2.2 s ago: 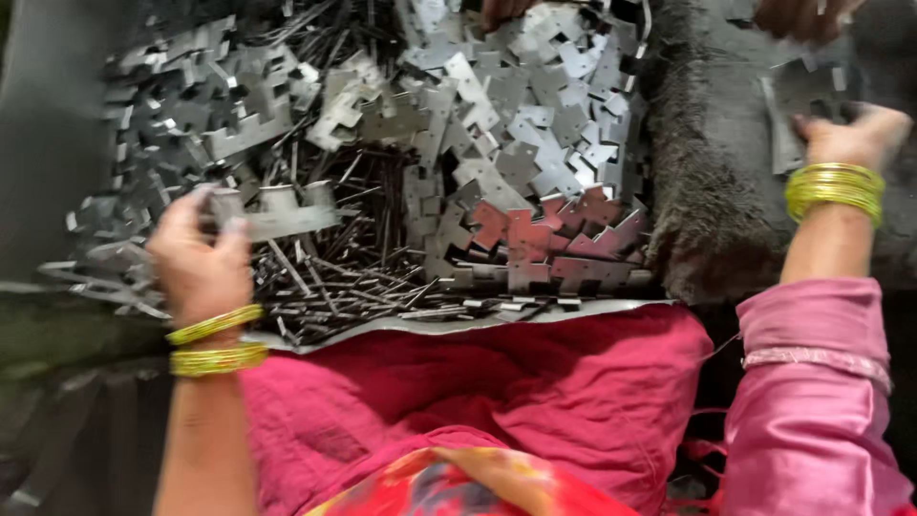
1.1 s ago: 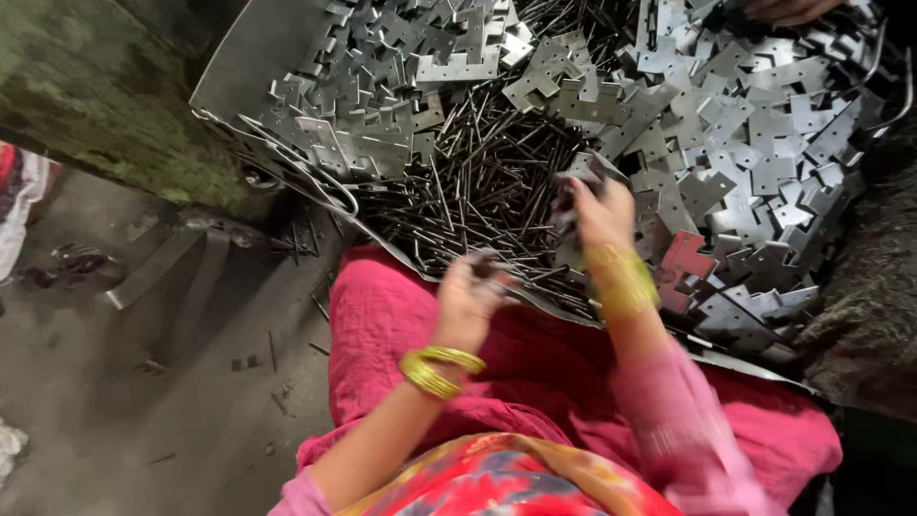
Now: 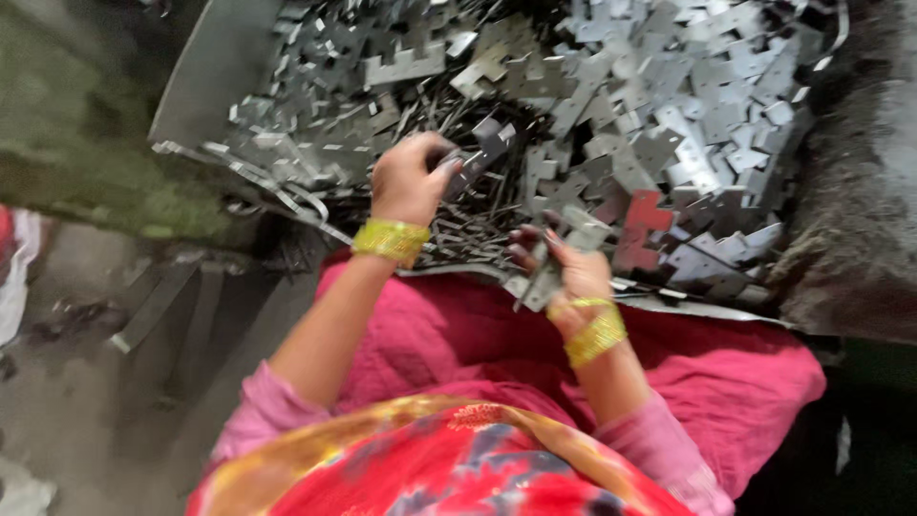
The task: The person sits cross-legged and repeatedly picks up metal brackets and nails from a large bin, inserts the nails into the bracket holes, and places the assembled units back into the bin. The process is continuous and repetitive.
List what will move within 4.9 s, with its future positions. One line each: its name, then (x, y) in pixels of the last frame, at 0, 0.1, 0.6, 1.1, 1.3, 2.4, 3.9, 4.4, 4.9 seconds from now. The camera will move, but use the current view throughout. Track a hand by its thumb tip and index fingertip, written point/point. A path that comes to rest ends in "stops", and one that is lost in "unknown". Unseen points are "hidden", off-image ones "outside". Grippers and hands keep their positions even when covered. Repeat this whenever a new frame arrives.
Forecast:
notched steel hinge leaf: (562, 258) (521, 256) (483, 239) (813, 128) outside hidden hidden hidden hidden
notched steel hinge leaf: (484, 148) (464, 192) (468, 280) (806, 157) outside hidden hidden hidden hidden
steel nail: (542, 272) (514, 260) (462, 247) hidden hidden hidden hidden hidden hidden
notched steel hinge leaf: hidden hidden hidden hidden hidden (550, 263) (476, 169) (885, 169) (582, 265)
steel nail: hidden hidden hidden hidden hidden hidden (403, 160) (862, 125) (566, 267)
left hand: (458, 166)/(456, 159) (441, 198)/(434, 182) (460, 272)/(462, 258) (373, 168)/(370, 148) (350, 175)/(367, 133) (367, 165)/(361, 120) (405, 163)/(412, 161) (554, 180)/(572, 162) (442, 176)/(444, 167)
right hand: (555, 227)/(548, 219) (528, 225)/(515, 226) (468, 233)/(476, 211) (801, 184)/(822, 191) outside (539, 270)/(530, 259) (494, 174)/(495, 175) (821, 154)/(848, 146) (576, 241)/(569, 232)

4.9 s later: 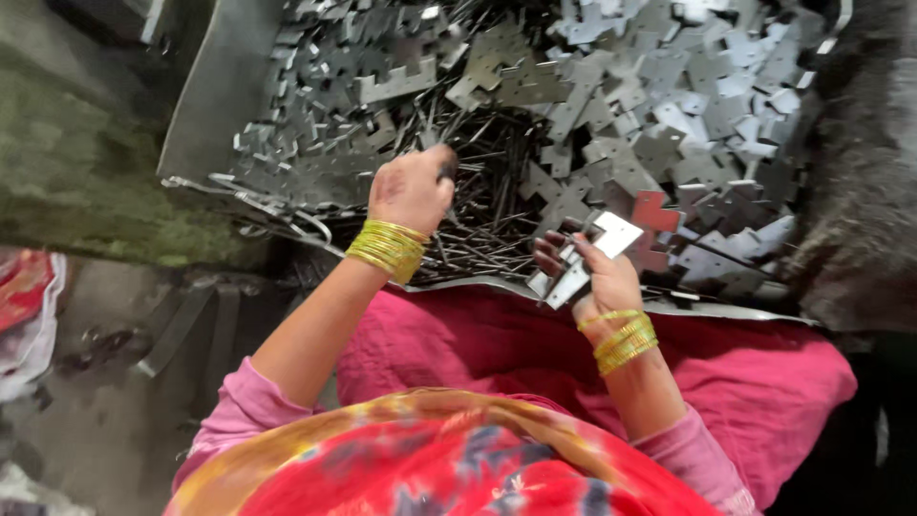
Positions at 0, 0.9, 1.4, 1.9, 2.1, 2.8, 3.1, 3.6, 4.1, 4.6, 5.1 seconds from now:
notched steel hinge leaf: (587, 258) (515, 213) (586, 231) hidden hidden hidden hidden hidden hidden hidden hidden
steel nail: (570, 261) (494, 210) hidden hidden hidden hidden hidden hidden hidden hidden hidden
notched steel hinge leaf: (441, 169) (495, 249) (574, 248) hidden hidden hidden hidden hidden hidden hidden hidden
notched steel hinge leaf: hidden hidden hidden (453, 147) (541, 183) (587, 144) (878, 108) (527, 226) (497, 198) (840, 93) hidden
steel nail: hidden hidden hidden hidden hidden (542, 164) (534, 188) (518, 236) (484, 201) hidden hidden
notched steel hinge leaf: (652, 229) (652, 229) (652, 229) (652, 229) (652, 229) (652, 229) (652, 229) (445, 197) (488, 230) (818, 127) hidden
left hand: (437, 173)/(440, 164) (488, 239)/(477, 221) (399, 205)/(411, 180) (415, 150)/(400, 111) (510, 221)/(498, 193) (514, 201)/(507, 179) (577, 204)/(581, 169) (435, 214)/(421, 192) (471, 239)/(477, 221) (345, 197)/(346, 164) (366, 158)/(363, 149)
right hand: (580, 234)/(573, 224) (509, 207)/(503, 193) (606, 259)/(607, 241) unknown

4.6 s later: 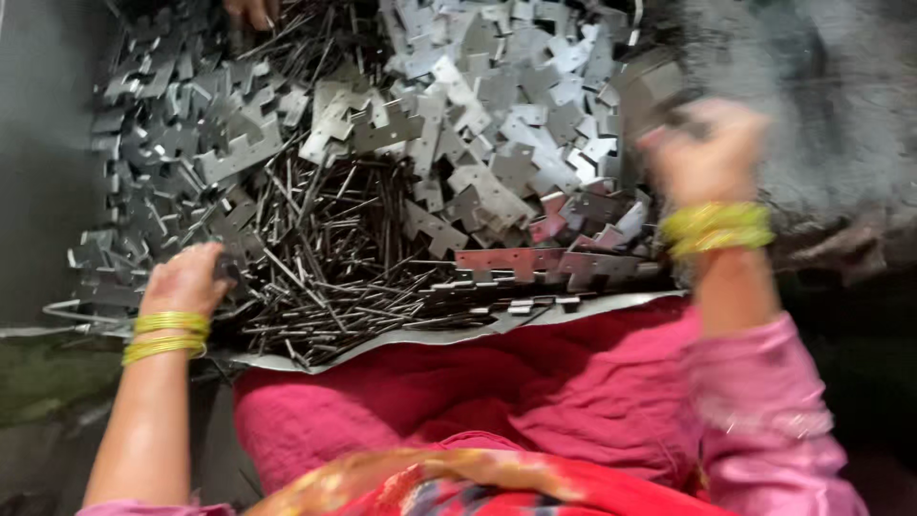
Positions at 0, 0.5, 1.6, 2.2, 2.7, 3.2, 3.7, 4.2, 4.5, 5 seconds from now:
notched steel hinge leaf: hidden hidden (384, 276) (527, 267) (457, 270) (369, 273) (454, 250) (770, 86) stops
steel nail: hidden hidden (400, 261) (514, 264) (461, 256) (396, 256) hidden hidden hidden hidden
notched steel hinge leaf: hidden hidden hidden hidden (399, 243) (348, 317) (440, 275) (744, 94) stops
notched steel hinge leaf: hidden hidden hidden hidden hidden hidden hidden (310, 165) (496, 254) (357, 238)
left hand: (229, 277)/(220, 244) (243, 229)/(238, 219) (381, 274)/(365, 280) (388, 139)/(395, 134) (397, 227)/(390, 207) (406, 277)/(391, 265) (276, 225)/(268, 201) (293, 203)/(273, 189) (475, 286)/(452, 264) (496, 452)/(517, 406)

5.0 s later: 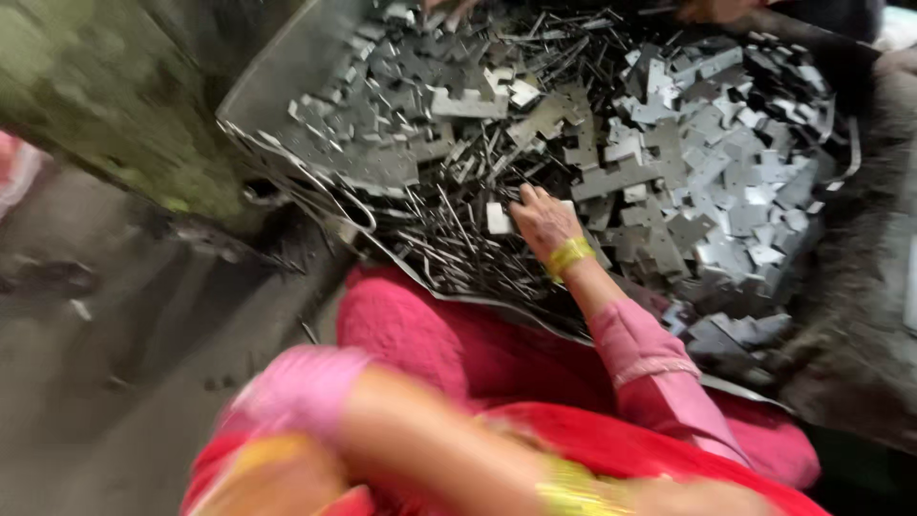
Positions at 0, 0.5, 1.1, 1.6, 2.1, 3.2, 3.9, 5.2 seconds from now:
notched steel hinge leaf: (510, 218) (724, 255) (654, 306) (554, 263) (532, 268) hidden hidden hidden
steel nail: hidden (636, 238) (635, 316) hidden hidden hidden hidden hidden
notched steel hinge leaf: hidden hidden (592, 165) (528, 286) (524, 285) hidden hidden hidden
notched steel hinge leaf: hidden hidden hidden hidden hidden (684, 270) (604, 153) (620, 285)
left hand: (616, 433)/(650, 406) (618, 366)/(651, 360) (600, 182)/(571, 171) (511, 289)/(506, 261) (496, 270)/(502, 258) (655, 252)/(656, 225) (550, 191)/(548, 186) (597, 252)/(607, 254)
right hand: (521, 219)/(520, 217) (699, 238)/(706, 231) (667, 282)/(653, 271) (555, 254)/(538, 248) (547, 284)/(551, 263) (762, 296)/(750, 282) (618, 172)/(617, 164) (632, 305)/(640, 284)

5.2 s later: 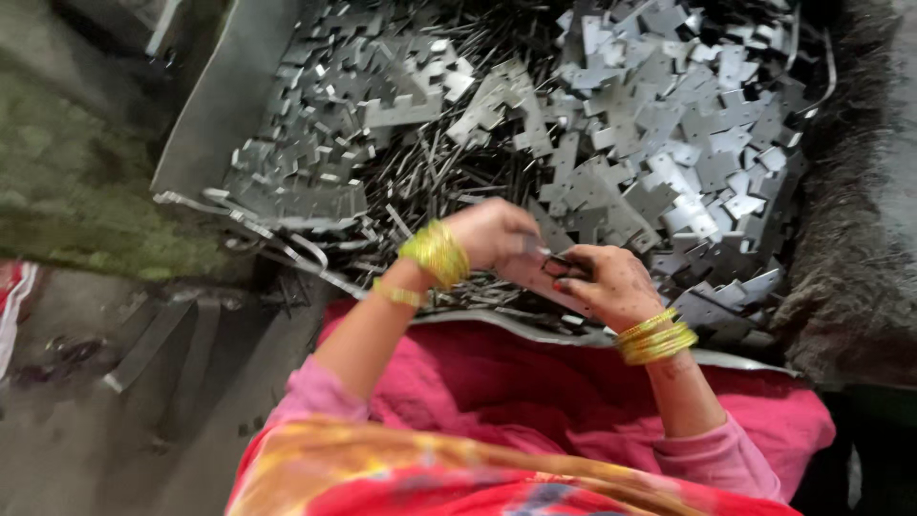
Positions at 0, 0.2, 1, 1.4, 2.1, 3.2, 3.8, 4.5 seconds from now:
notched steel hinge leaf: (553, 262) (645, 239) hidden hidden hidden hidden hidden hidden
notched steel hinge leaf: (539, 280) (623, 257) hidden hidden hidden hidden hidden hidden
notched steel hinge leaf: hidden hidden (551, 276) (578, 140) (708, 155) (520, 240) (578, 264) hidden
steel nail: hidden hidden hidden (370, 249) (626, 147) (495, 247) hidden hidden
notched steel hinge leaf: hidden hidden hidden hidden (621, 216) (494, 274) (564, 281) hidden
left hand: (523, 236)/(535, 234) (495, 122)/(489, 121) (506, 266)/(532, 248) (378, 246)/(386, 229) (591, 233)/(606, 197) (492, 280)/(471, 256) (385, 212)/(382, 213) (543, 267)/(539, 246)
right hand: (568, 281)/(574, 256) (643, 261)/(649, 243) (589, 248)/(548, 248) (543, 140)/(541, 125) (687, 159)/(703, 161) (511, 236)/(499, 229) (584, 291)/(588, 273) (594, 245)/(575, 242)

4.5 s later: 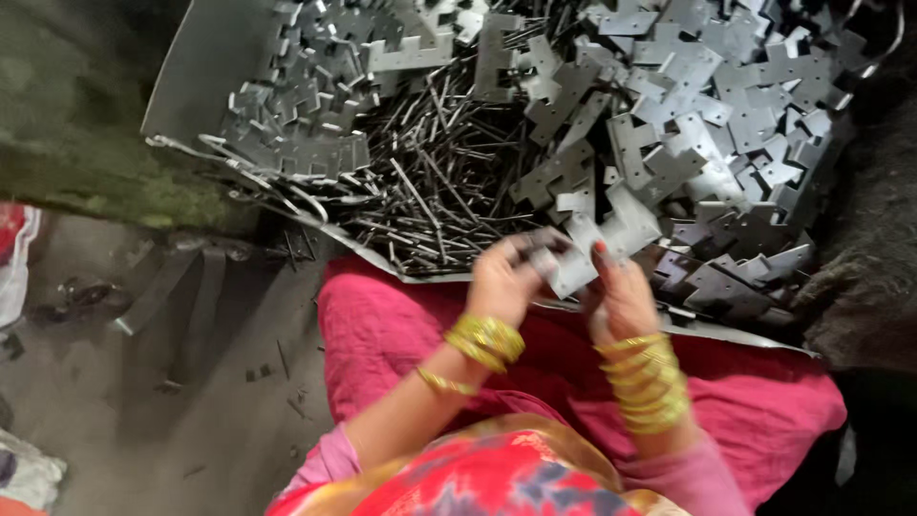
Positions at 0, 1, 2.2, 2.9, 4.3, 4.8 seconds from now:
notched steel hinge leaf: (602, 244) (809, 231) (540, 246) hidden hidden hidden
notched steel hinge leaf: hidden (584, 141) (525, 261) hidden hidden hidden
notched steel hinge leaf: hidden hidden hidden (502, 188) (679, 242) (580, 258)
steel nail: hidden hidden hidden hidden (644, 250) (565, 264)
notched steel hinge leaf: hidden hidden hidden hidden (525, 154) (482, 219)
left hand: (550, 258)/(546, 235) (568, 178)/(571, 176) (350, 219)/(342, 233) (503, 231)/(503, 207) (506, 147)/(501, 130) (498, 250)/(488, 228)
right hand: (605, 235)/(585, 231) (787, 207)/(767, 195) (555, 269)/(562, 247) (757, 164)/(784, 144) (691, 218)/(677, 203) (567, 240)/(563, 231)

